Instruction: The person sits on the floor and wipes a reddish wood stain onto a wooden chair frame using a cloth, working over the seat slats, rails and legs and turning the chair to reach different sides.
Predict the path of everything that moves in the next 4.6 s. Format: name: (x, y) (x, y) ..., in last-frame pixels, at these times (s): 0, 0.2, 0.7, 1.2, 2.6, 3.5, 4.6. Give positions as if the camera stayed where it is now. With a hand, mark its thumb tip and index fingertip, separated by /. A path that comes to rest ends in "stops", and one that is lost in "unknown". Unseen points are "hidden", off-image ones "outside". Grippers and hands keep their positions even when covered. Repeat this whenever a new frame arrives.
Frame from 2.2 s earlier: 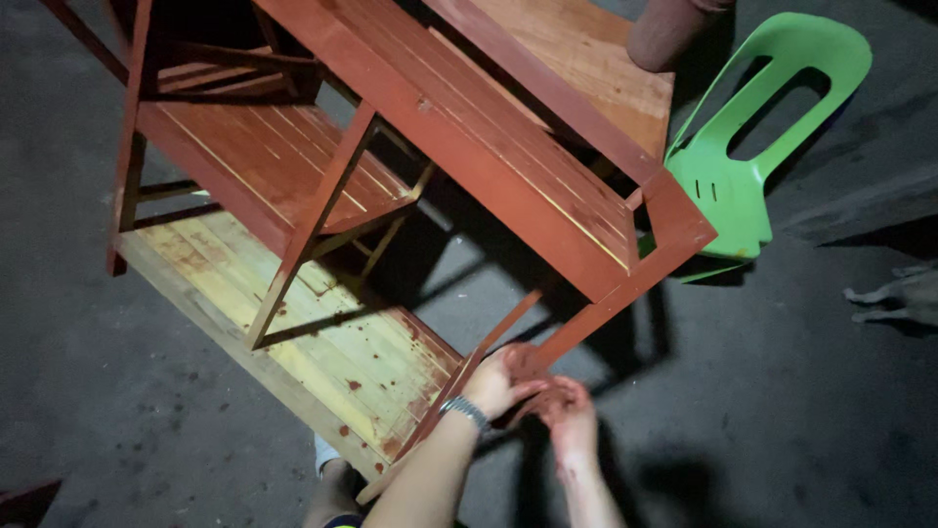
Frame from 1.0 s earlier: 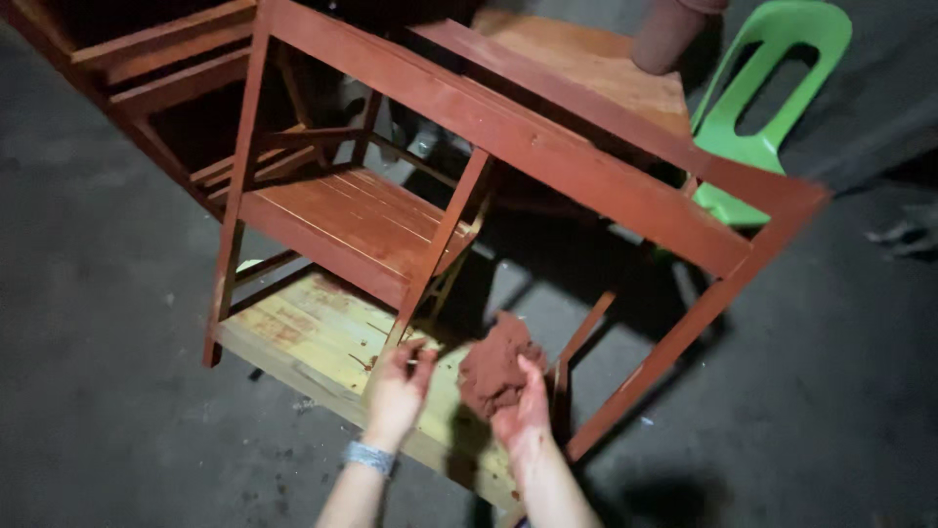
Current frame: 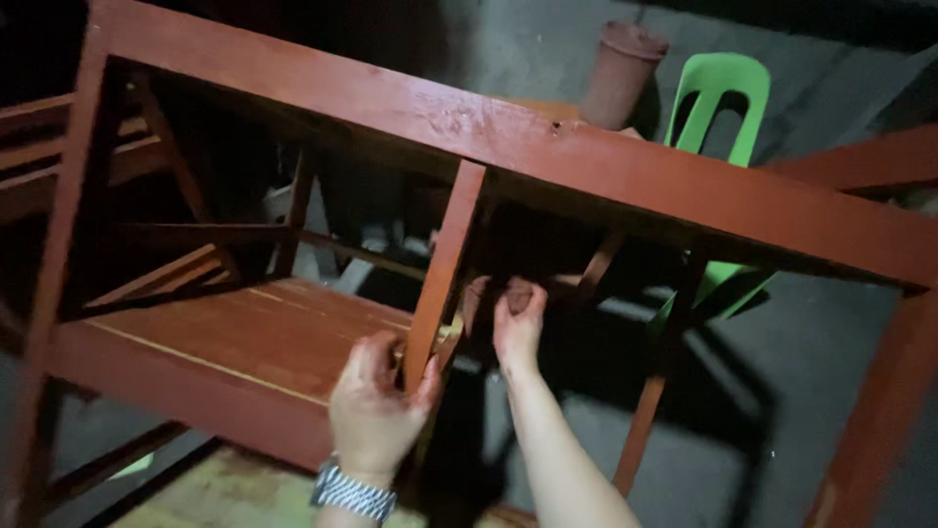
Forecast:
reddish-brown staining cloth: (495, 298) (484, 290) (463, 256) (446, 316) (441, 367) (409, 438) (400, 414)
left hand: (431, 357)/(397, 336) (437, 357)/(389, 311) (427, 359)/(380, 310) (427, 353)/(382, 321) (375, 359)/(362, 330) (347, 499)/(356, 484) (376, 447)/(383, 439)
right hand: (500, 287)/(520, 272) (502, 269)/(495, 265) (470, 225)/(468, 220) (443, 324)/(440, 309) (431, 371)/(441, 365) (380, 488)/(408, 449) (388, 421)/(413, 391)

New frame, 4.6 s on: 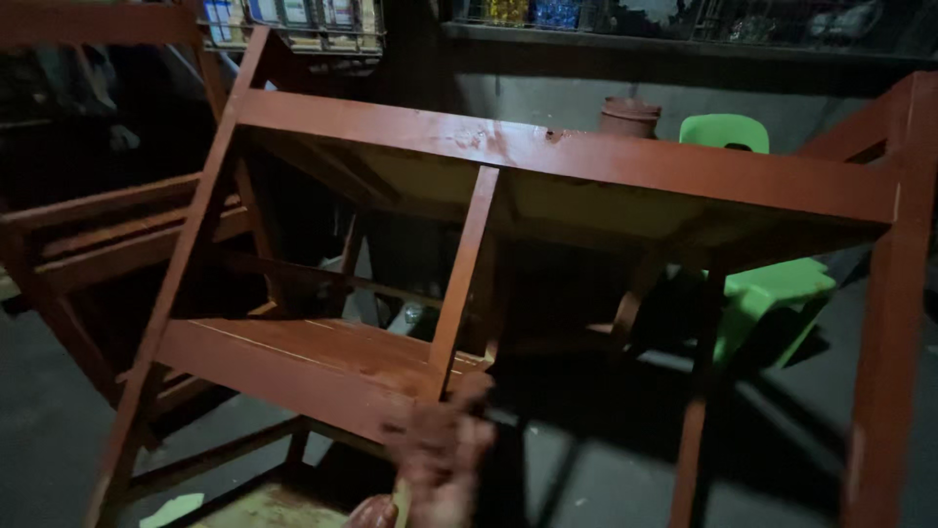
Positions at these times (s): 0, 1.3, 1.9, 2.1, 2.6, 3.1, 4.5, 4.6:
reddish-brown staining cloth: (435, 425) (476, 222) (504, 235) (486, 201) (415, 499) (443, 418) (466, 452) (457, 493)
left hand: (414, 465)/(421, 462) (374, 465)/(401, 447) (390, 466)/(411, 455) (408, 484)/(414, 483) (352, 473)/(396, 493) (339, 507)/(394, 517) outside outside
right hand: (425, 430)/(447, 405) (455, 234)/(506, 207) (503, 204)/(510, 201) (460, 199)/(489, 186) outside/(440, 479) (411, 437)/(483, 387) (436, 472)/(491, 437) (427, 516)/(492, 474)

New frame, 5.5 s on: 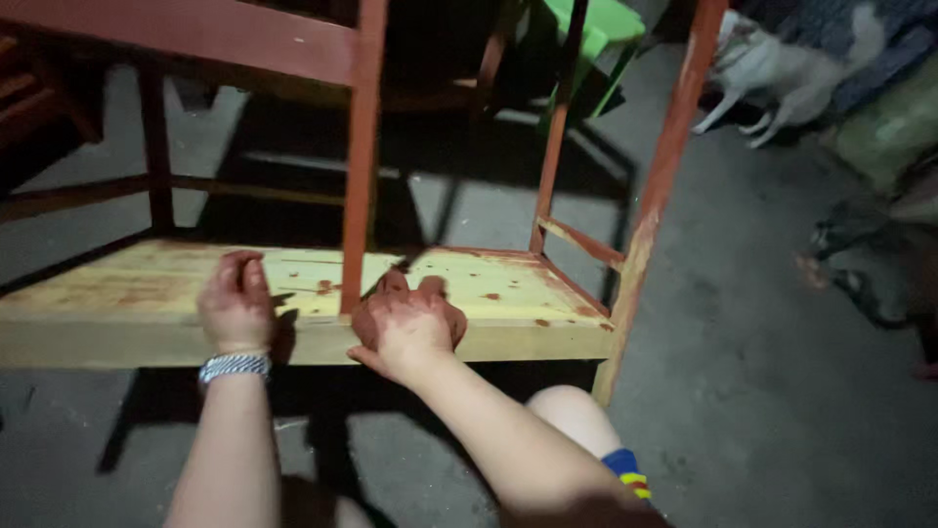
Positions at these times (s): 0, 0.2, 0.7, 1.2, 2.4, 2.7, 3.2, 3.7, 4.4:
reddish-brown staining cloth: (403, 304) (439, 313) (421, 313) (463, 300) (381, 293) (371, 295) (389, 291) (429, 305) (380, 298)
left hand: (258, 238)/(259, 233) (258, 241)/(259, 246) (268, 239)/(264, 246) (276, 231)/(289, 236) (285, 226)/(312, 231) (290, 225)/(317, 232) (315, 253)/(313, 241) (352, 275)/(313, 261) (354, 274)/(325, 269)
right hand: (361, 362)/(381, 315) (427, 337)/(433, 315) (393, 336)/(405, 334) (454, 322)/(445, 311) (374, 324)/(343, 311) (365, 332)/(338, 312) (385, 264)/(377, 254) (441, 298)/(436, 291) (370, 312)/(378, 308)

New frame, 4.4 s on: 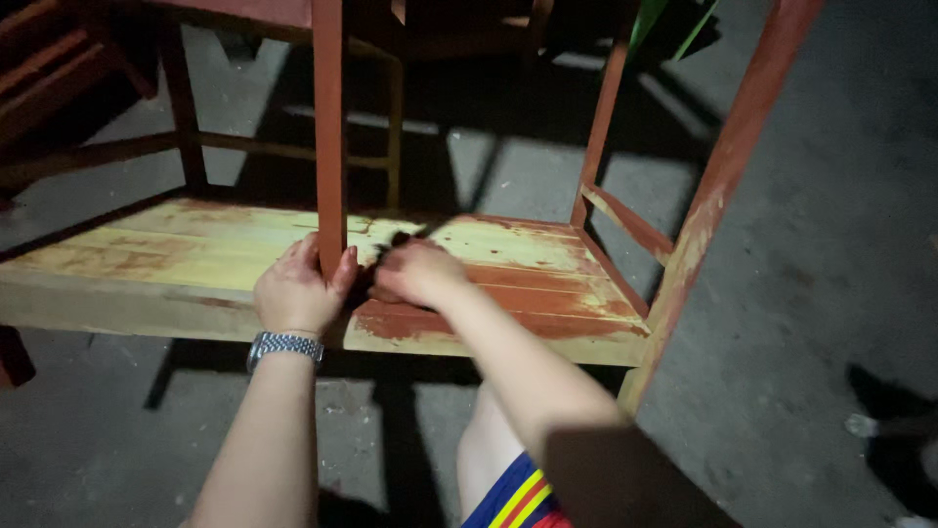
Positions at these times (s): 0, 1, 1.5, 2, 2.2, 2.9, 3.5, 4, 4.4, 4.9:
reddish-brown staining cloth: (393, 271) (496, 271) (439, 285) (582, 318) (571, 306) (664, 302) (665, 248) (668, 205) (674, 202) (637, 290)
left hand: (355, 247)/(329, 240) (351, 243)/(312, 229) (349, 246)/(324, 240) (354, 236)/(331, 237) (353, 232)/(329, 238) (357, 238)/(315, 220) (341, 241)/(311, 245) (342, 239)/(298, 223) (329, 235)/(270, 211) (499, 301)/(491, 276)
right hand: (379, 287)/(392, 281) (466, 275)/(484, 268) (418, 298)/(436, 302) (575, 302)/(598, 295) (561, 284)/(574, 282) (700, 287)/(708, 272) (635, 267)/(720, 237) (655, 189)/(744, 164) (652, 212)/(736, 181) (637, 302)/(685, 271)

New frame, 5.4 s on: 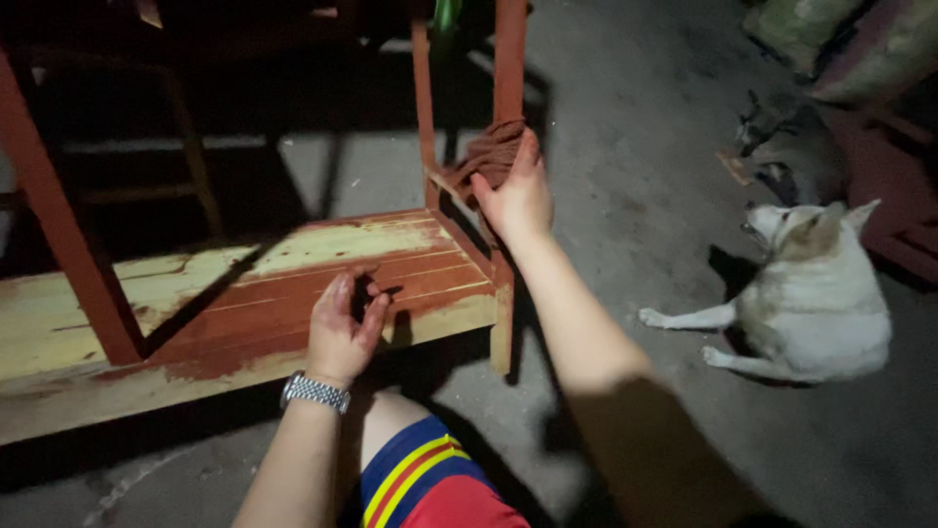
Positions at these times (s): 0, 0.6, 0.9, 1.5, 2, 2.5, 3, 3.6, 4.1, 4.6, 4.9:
reddish-brown staining cloth: (492, 155) (493, 245) (560, 261) (504, 258) (486, 273) (509, 324) (507, 323) (488, 358) (485, 190) (500, 257) (497, 173)
left hand: (385, 296)/(372, 272) (390, 285)/(377, 267) (388, 280)/(381, 263) (386, 275)/(377, 261) (377, 286)/(368, 272) (380, 274)/(374, 263) (380, 274)/(374, 266) (374, 278)/(369, 267) (382, 272)/(376, 265) stops
right hand: (480, 178)/(535, 127) (486, 276)/(527, 221) (558, 256)/(569, 220) (501, 278)/(515, 226) (481, 289)/(519, 253) (513, 323)/(529, 295) (506, 321)/(524, 298) (490, 370)/(518, 338) (475, 216)/(509, 153) (500, 270)/(540, 221) (484, 195)/(555, 129)

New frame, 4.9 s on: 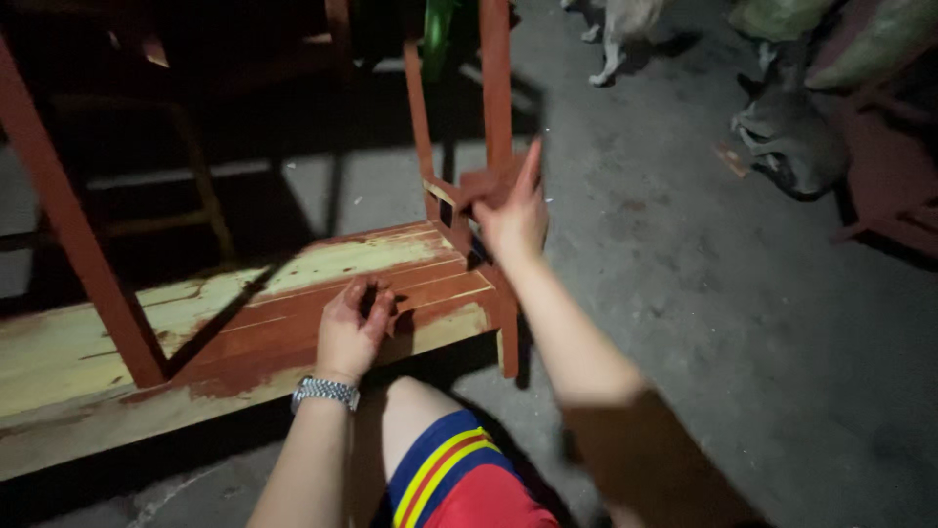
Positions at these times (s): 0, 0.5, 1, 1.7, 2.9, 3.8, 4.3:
reddish-brown staining cloth: (491, 186) (481, 198) (459, 92) (461, 31) (499, 208) (437, 266) (471, 216)
left hand: (388, 293)/(380, 283) (368, 296)/(366, 290) (412, 191)/(418, 189) (400, 153)/(398, 143) (461, 193)/(467, 181) (396, 221)/(435, 207) (479, 186)/(488, 184)
right hand: (480, 208)/(543, 142) (462, 214)/(503, 159) (445, 111)/(513, 39) (454, 42)/outside (501, 228)/(544, 173) (491, 276)/(488, 216) (519, 196)/(514, 174)

